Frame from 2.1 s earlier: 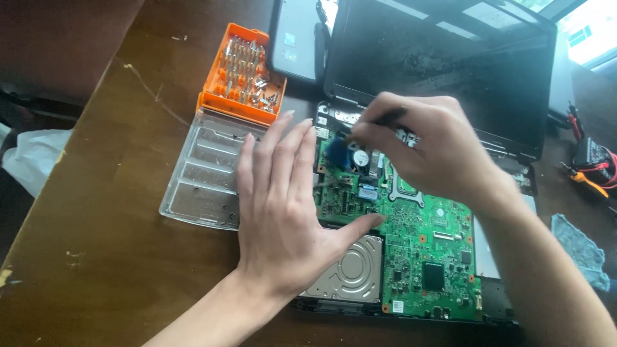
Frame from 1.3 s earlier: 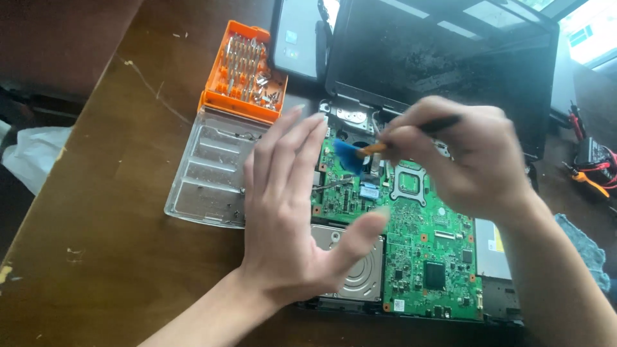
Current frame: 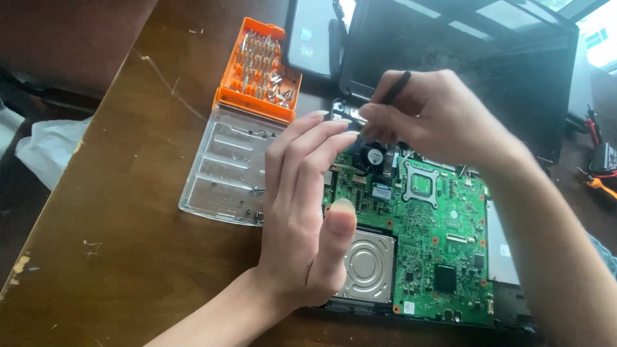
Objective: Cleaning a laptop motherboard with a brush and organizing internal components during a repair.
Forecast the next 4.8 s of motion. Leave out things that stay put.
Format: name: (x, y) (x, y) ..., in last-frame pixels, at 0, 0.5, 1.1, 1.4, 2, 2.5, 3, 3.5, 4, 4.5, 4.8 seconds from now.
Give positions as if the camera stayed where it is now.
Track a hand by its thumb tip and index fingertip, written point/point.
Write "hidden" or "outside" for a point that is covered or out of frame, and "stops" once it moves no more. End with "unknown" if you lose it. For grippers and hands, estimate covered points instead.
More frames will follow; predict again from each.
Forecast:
small brush with blue bristles and black handle: (378, 110) (384, 104) (383, 129) (387, 115) (375, 93) (380, 92) (394, 109) (386, 98) (359, 94) (373, 97) (377, 99)
left hand: (337, 212)/(354, 139) (338, 220)/(356, 145) (340, 216)/(356, 144) (343, 218)/(357, 145) (345, 215)/(358, 145) (345, 215)/(358, 145) (345, 211)/(357, 145) stops
right hand: (367, 111)/(372, 116) (372, 104)/(377, 104) (368, 129)/(380, 128) (377, 113)/(379, 122) (363, 105)/(368, 96) (372, 94)/(380, 91) (388, 107)/(395, 110) (374, 103)/(383, 101) (349, 100)/(350, 95) (362, 105)/(371, 100) (363, 105)/(373, 100)

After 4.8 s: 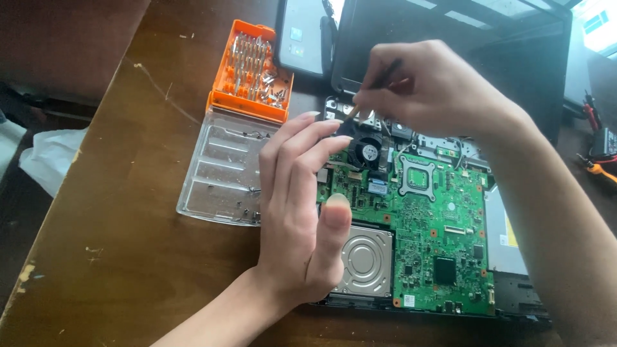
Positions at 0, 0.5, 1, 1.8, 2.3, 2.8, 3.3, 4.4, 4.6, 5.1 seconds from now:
small brush with blue bristles and black handle: (368, 96) (365, 93) (366, 90) (360, 145) (371, 106) (364, 94) (363, 84) (359, 94) (361, 100) (352, 95)
right hand: (355, 102)/(364, 97) (352, 103)/(363, 98) (355, 95)/(365, 95) (348, 145)/(360, 147) (359, 106)/(366, 111) (356, 95)/(357, 95) (354, 81)/(361, 87) (350, 97)/(358, 96) (350, 105)/(360, 103) (339, 97)/(347, 94)

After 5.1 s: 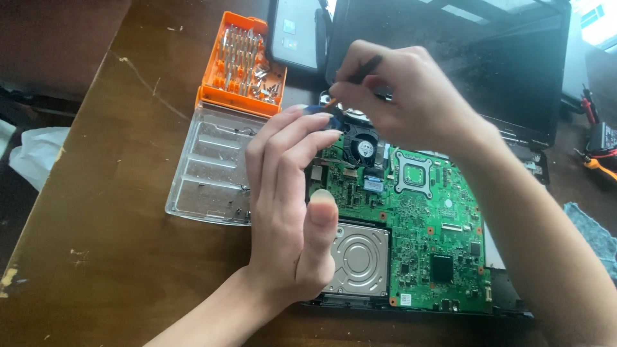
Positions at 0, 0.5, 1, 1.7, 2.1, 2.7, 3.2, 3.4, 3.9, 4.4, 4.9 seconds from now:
small brush with blue bristles and black handle: (347, 89) (366, 94) (398, 134) (390, 114) (375, 124) (364, 114) (369, 134) (373, 138) (348, 100) (357, 86) (343, 93)
right hand: (334, 92)/(341, 89) (351, 95)/(360, 93) (386, 134)/(395, 135) (382, 116)/(387, 122) (367, 125)/(369, 126) (349, 118)/(354, 115) (357, 141)/(352, 128) (360, 147)/(360, 133) (335, 102)/(337, 98) (340, 84)/(356, 103) (326, 89)/(343, 103)

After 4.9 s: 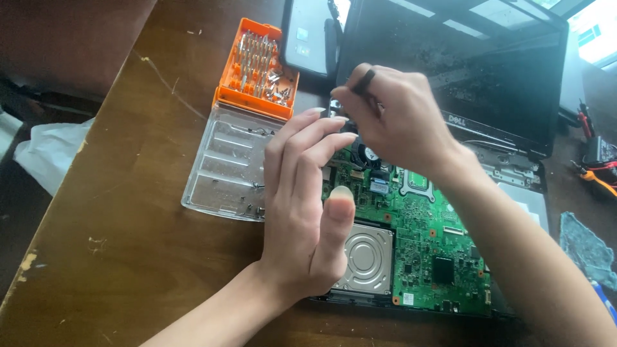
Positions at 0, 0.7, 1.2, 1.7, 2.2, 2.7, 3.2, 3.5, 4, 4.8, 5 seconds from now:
small brush with blue bristles and black handle: (355, 97) (369, 103) (361, 104) (364, 102) (364, 105) (387, 102) (373, 112) (368, 101) (362, 102) (381, 170) (358, 162)
left hand: (337, 200)/(352, 141) (338, 201)/(353, 141) (340, 201)/(351, 140) (340, 199)/(353, 141) (342, 199)/(352, 140) (345, 198)/(353, 140) (350, 197)/(354, 139) (347, 196)/(353, 139) (345, 199)/(354, 140) (325, 208)/(352, 140) (324, 210)/(352, 141)
right hand: (339, 93)/(355, 107) (349, 107)/(364, 114) (346, 103)/(363, 113) (349, 104)/(355, 114) (350, 104)/(357, 112) (371, 102)/(374, 108) (352, 120)/(354, 123) (349, 100)/(358, 111) (339, 103)/(352, 113) (362, 173)/(373, 170) (337, 167)/(357, 165)

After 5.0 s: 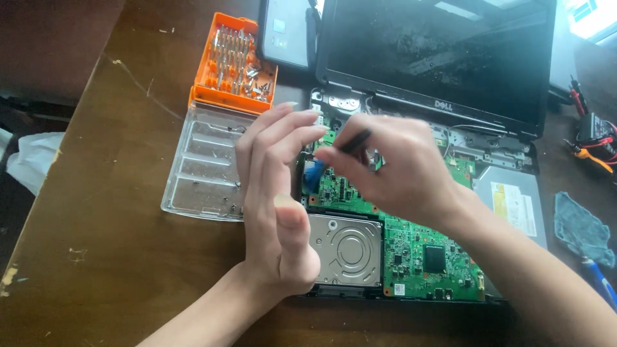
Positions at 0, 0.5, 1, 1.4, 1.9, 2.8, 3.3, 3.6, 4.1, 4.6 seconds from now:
small brush with blue bristles and black handle: (337, 155) (332, 159) (372, 176) (375, 200) (370, 189) (387, 201) (386, 198) (338, 191) (362, 197) (357, 200)
left hand: (285, 211)/(324, 135) (285, 220)/(325, 137) (306, 241)/(337, 142) (309, 239)/(338, 142) (312, 230)/(338, 141) (304, 228)/(335, 141) (307, 224)/(335, 141) (303, 229)/(333, 141) (300, 215)/(332, 140) (298, 203)/(329, 135)
right hand: (317, 162)/(337, 158) (313, 175)/(328, 169) (362, 192)/(363, 187) (367, 211)/(370, 206) (367, 191)/(359, 186) (381, 203)/(377, 206) (380, 213)/(390, 212) (329, 208)/(345, 209) (354, 209)/(361, 206) (348, 208)/(356, 205)

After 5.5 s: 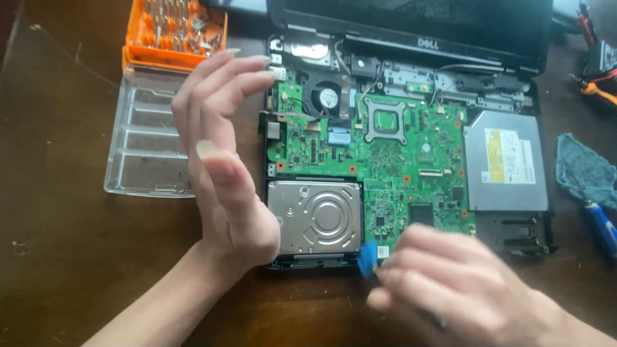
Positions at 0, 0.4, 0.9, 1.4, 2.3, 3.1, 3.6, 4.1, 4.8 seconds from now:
small brush with blue bristles and black handle: (400, 291) (353, 262) (349, 277) (359, 252) (340, 298) (333, 289) (346, 286) (338, 285) (367, 277)
left hand: (214, 167)/(275, 85) (216, 181)/(274, 89) (201, 188)/(271, 94) (212, 187)/(277, 96) (221, 180)/(275, 92) (199, 174)/(264, 96) (205, 169)/(263, 96) (205, 170)/(265, 95) (209, 169)/(268, 102)
right hand: (365, 292)/(389, 289) (341, 279)/(344, 266) (335, 290)/(341, 283) (347, 267)/(351, 258) (327, 318)/(326, 297) (329, 317)/(325, 284) (332, 305)/(332, 281) (326, 316)/(328, 284) (351, 301)/(360, 287)

